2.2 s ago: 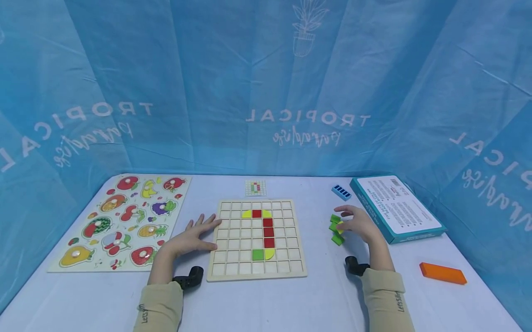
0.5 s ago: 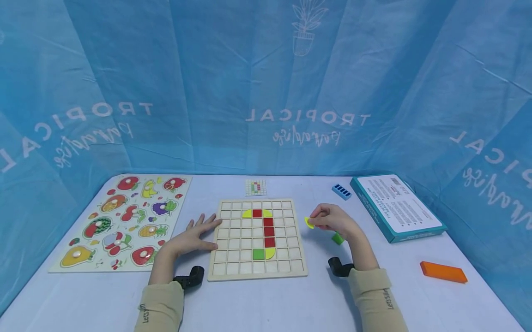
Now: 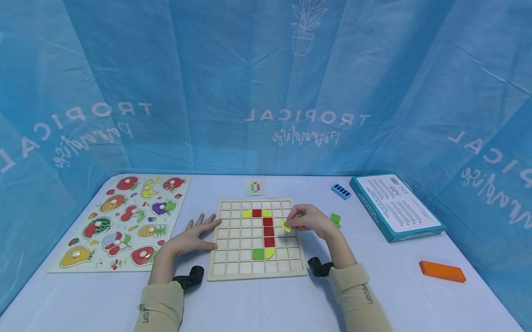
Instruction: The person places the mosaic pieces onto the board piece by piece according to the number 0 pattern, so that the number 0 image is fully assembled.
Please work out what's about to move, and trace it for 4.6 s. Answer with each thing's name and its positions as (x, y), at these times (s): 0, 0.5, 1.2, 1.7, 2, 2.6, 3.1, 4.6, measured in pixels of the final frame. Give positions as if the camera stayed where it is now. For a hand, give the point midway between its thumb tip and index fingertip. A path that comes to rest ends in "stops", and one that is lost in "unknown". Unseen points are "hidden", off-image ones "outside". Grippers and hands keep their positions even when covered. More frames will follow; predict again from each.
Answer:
yellow quarter-circle mosaic tile: (286, 226) (262, 233) (245, 252) stops
right hand: (281, 222) (253, 229) (239, 247) (242, 249) (242, 239) (259, 220) (282, 211) (329, 216)

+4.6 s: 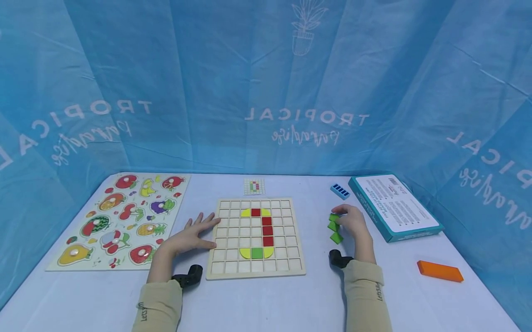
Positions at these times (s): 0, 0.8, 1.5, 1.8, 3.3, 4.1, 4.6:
green square mosaic tile: (334, 218) (325, 212) (306, 212) (297, 212) (245, 220) stops
right hand: (328, 216) (320, 208) (300, 208) (291, 209) (241, 217) (244, 214) (255, 208)

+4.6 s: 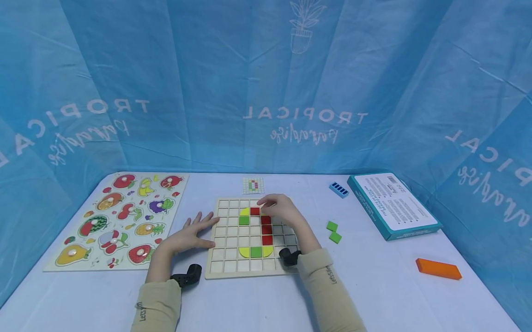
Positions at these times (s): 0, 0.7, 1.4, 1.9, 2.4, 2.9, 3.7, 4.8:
green square mosaic tile: (332, 226) (332, 226) (332, 226) (332, 226) (331, 226) (330, 222) (313, 211) (269, 214)
right hand: (254, 207) (277, 206) (302, 204) (322, 211) (324, 224) (322, 219) (309, 210) (263, 211)

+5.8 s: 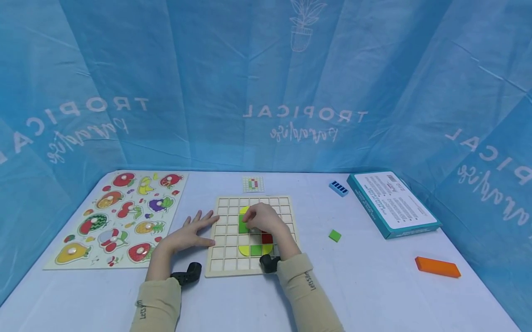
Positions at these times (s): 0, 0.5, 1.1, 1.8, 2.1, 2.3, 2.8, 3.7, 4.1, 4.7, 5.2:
green square mosaic tile: (335, 236) (335, 236) (335, 236) (335, 236) (335, 236) (335, 236) (335, 234) (322, 209) (301, 210) (285, 213) (258, 219)
right hand: (240, 224) (240, 224) (250, 219) (288, 214) (295, 213) (303, 216) (326, 234) (316, 208) (296, 208) (278, 210) (253, 217)

